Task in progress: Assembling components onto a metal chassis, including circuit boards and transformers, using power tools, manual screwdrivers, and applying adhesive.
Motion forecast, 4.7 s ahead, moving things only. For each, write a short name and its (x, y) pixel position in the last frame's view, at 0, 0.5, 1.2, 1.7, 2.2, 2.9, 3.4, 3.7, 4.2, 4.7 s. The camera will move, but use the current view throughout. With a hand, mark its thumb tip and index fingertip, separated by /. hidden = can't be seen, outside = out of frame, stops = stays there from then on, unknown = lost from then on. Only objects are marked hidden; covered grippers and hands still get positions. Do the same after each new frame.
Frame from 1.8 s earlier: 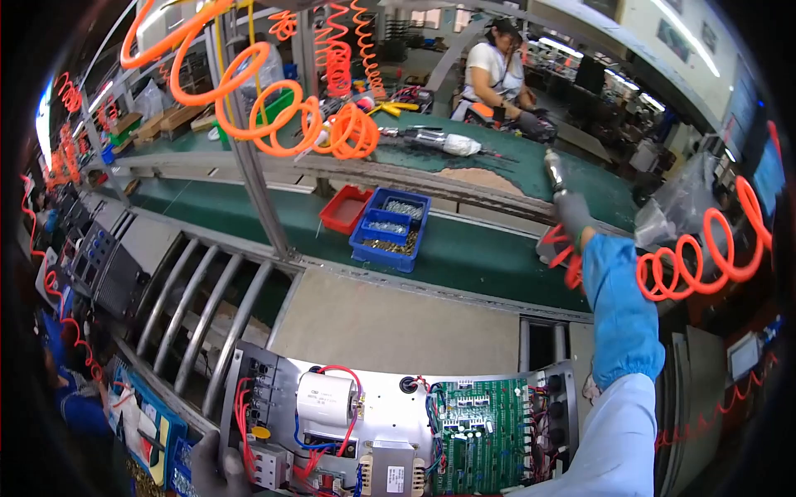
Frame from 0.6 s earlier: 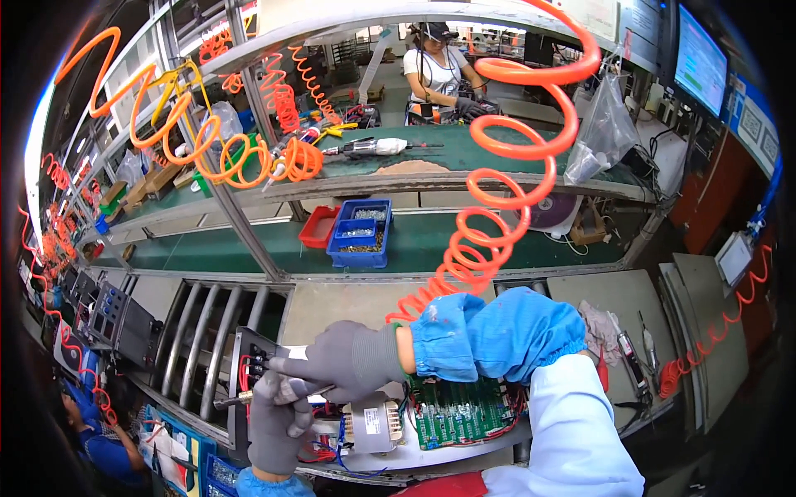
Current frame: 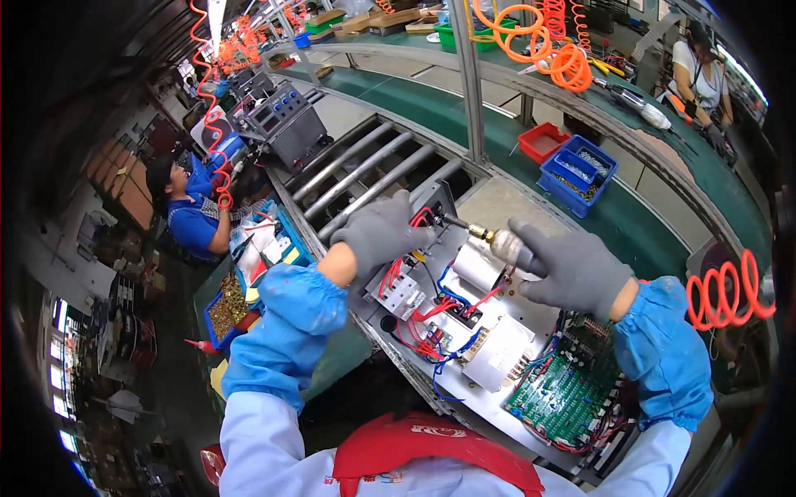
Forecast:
silver pneumatic screwdriver: (517, 252) (503, 252) (497, 248) (494, 256) (487, 257) (486, 265) (482, 267) (618, 182) (727, 192) (730, 179)
metal chassis with circuit board and transformer: (498, 338) (501, 333) (500, 333) (497, 333) (497, 334) (496, 337) (494, 339) (508, 333) (513, 337) (525, 339)
left hand: (427, 231)/(400, 199) (434, 230)/(414, 204) (433, 229)/(413, 204) (424, 235)/(411, 203) (425, 234)/(414, 202) (423, 223)/(414, 203) (424, 218)/(419, 201) (418, 223)/(412, 204) (419, 230)/(415, 212) (424, 213)/(432, 189)
right hand: (532, 285)/(522, 218) (511, 284)/(506, 226) (510, 280)/(498, 224) (516, 288)/(501, 236) (502, 287)/(490, 237) (500, 299)/(490, 246) (496, 300)/(490, 245) (607, 202)/(623, 180) (725, 203)/(725, 207) (631, 481)/(632, 488)

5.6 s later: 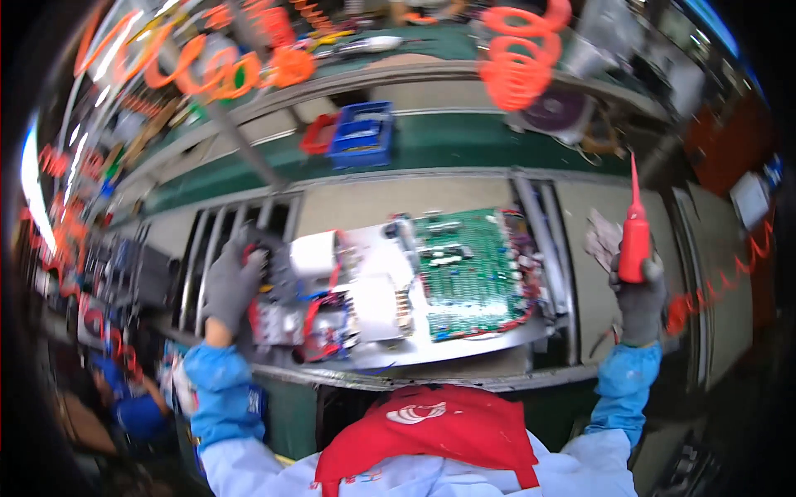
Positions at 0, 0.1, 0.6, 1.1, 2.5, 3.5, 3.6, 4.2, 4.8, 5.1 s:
red glue bottle: (634, 244) (591, 202) (336, 274) (323, 271) (328, 294) (356, 243) (358, 239) (351, 213) (369, 188) (457, 369)
metal chassis with circuit board and transformer: (392, 283) (390, 284) (340, 312) (340, 312) (340, 312) (358, 305) (362, 304) (379, 294) (381, 292) (365, 310)
left hand: (257, 257)/(246, 239) (282, 258)/(262, 234) (313, 274)/(339, 266) (307, 276)/(324, 265) (309, 299)/(328, 288) (275, 314)/(252, 295) (274, 310)/(252, 292) (258, 273)/(249, 254) (297, 281)/(297, 275) (269, 271)/(267, 249)
right hand: (648, 256)/(623, 243) (618, 221)/(578, 208) (313, 259)/(340, 273) (307, 264)/(333, 270) (313, 287)/(341, 289) (334, 244)/(358, 267) (335, 239)/(360, 264) (332, 206)/(353, 233) (344, 190)/(360, 200) (443, 414)/(452, 327)

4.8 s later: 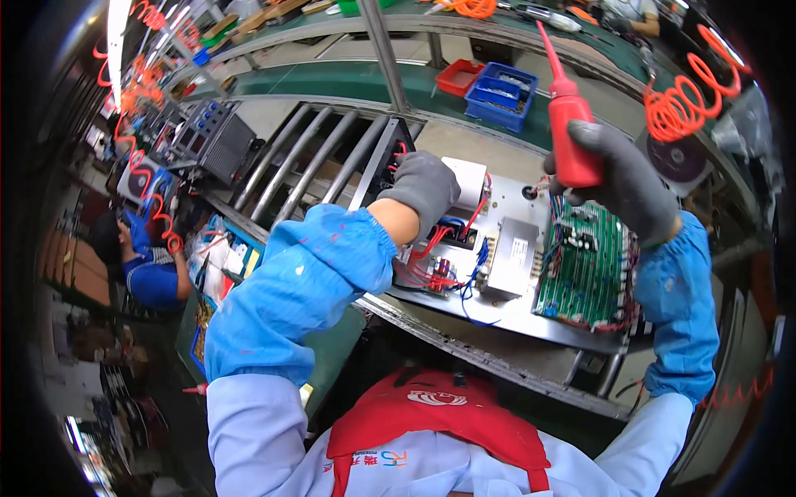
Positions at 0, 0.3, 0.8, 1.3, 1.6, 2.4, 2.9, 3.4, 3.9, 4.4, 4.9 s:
red glue bottle: (575, 139) (588, 342) (521, 357) (506, 339) (505, 337) (507, 330) (509, 328) (502, 319) (524, 365) (573, 402) (570, 384)
metal chassis with circuit board and transformer: (507, 242) (505, 253) (508, 251) (490, 239) (485, 238) (481, 236) (478, 229) (466, 216) (480, 226) (505, 244) (514, 250)
left hand: (421, 196)/(421, 191) (411, 171)/(419, 148) (372, 163)/(371, 143) (364, 159)/(366, 139) (363, 160)/(366, 140) (362, 160)/(362, 140) (367, 158)/(365, 137) (361, 153)/(357, 133) (362, 154)/(360, 134) (374, 151)/(368, 128) (378, 155)/(378, 131)
right hand: (577, 128)/(556, 145) (570, 381)/(594, 300) (514, 370)/(536, 348) (501, 351)/(521, 328) (499, 348)/(520, 324) (501, 342)/(522, 317) (503, 337)/(525, 316) (497, 330)/(518, 309) (515, 376)/(538, 355) (564, 406)/(589, 402) (560, 388)/(586, 388)

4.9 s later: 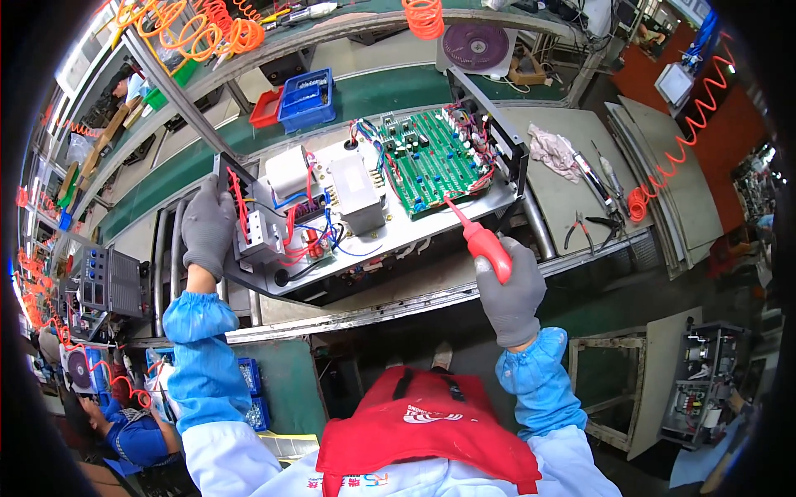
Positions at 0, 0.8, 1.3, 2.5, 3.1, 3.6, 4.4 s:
red glue bottle: (488, 250) (489, 251) (533, 227) (527, 231) (523, 223) (527, 231) (489, 257)
right hand: (483, 260)/(504, 242) (485, 260)/(507, 240) (523, 237)/(551, 224) (519, 241)/(545, 232) (516, 230)/(540, 223) (519, 239)/(542, 231) (484, 260)/(500, 254)

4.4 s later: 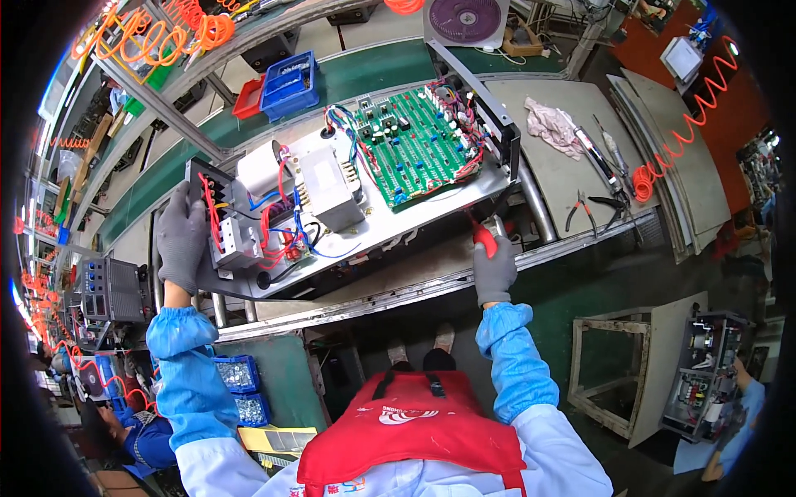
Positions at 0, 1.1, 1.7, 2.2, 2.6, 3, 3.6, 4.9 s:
red glue bottle: (485, 241) (536, 147) (487, 55) (468, 12) (445, 18) (439, 17) (431, 18) (429, 34)
metal chassis with circuit board and transformer: (338, 183) (340, 176) (388, 149) (403, 130) (390, 126) (392, 126) (391, 128) (384, 129)
left hand: (194, 200)/(186, 182) (194, 173)/(204, 161) (291, 247)/(290, 257) (424, 301)/(397, 299) (424, 309)/(397, 300) (424, 312)/(397, 302) (426, 310)/(396, 303) (433, 313)/(404, 301)
right hand: (479, 245)/(496, 237) (538, 152)/(545, 156) (488, 52)/(501, 53) (465, 12)/outside (441, 19)/(451, 6) (437, 20)/(444, 7) (430, 19)/(434, 7) (427, 38)/(429, 22)

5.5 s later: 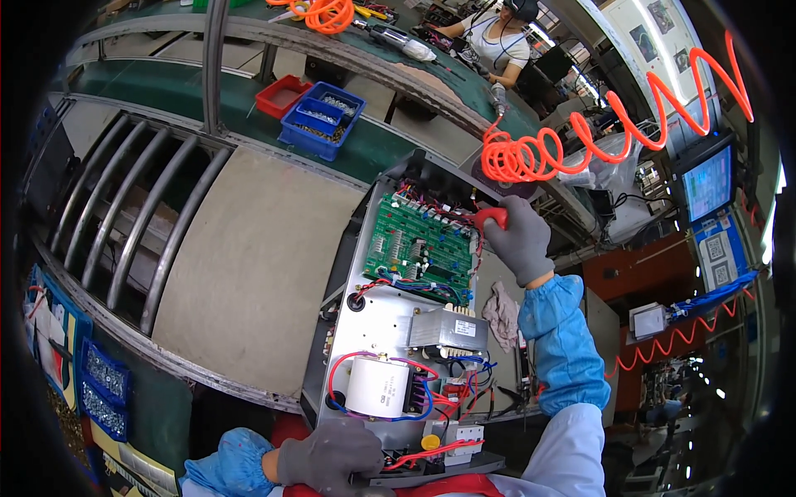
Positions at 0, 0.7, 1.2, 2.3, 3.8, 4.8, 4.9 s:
red glue bottle: (493, 219) (509, 240) (500, 234) (497, 225) (499, 243) (479, 216) (474, 216)
right hand: (491, 219)/(500, 208) (507, 240)/(519, 226) (500, 235)/(509, 223) (499, 226)/(508, 216) (501, 242)/(509, 232) (478, 218)/(484, 205) (474, 219)/(480, 207)

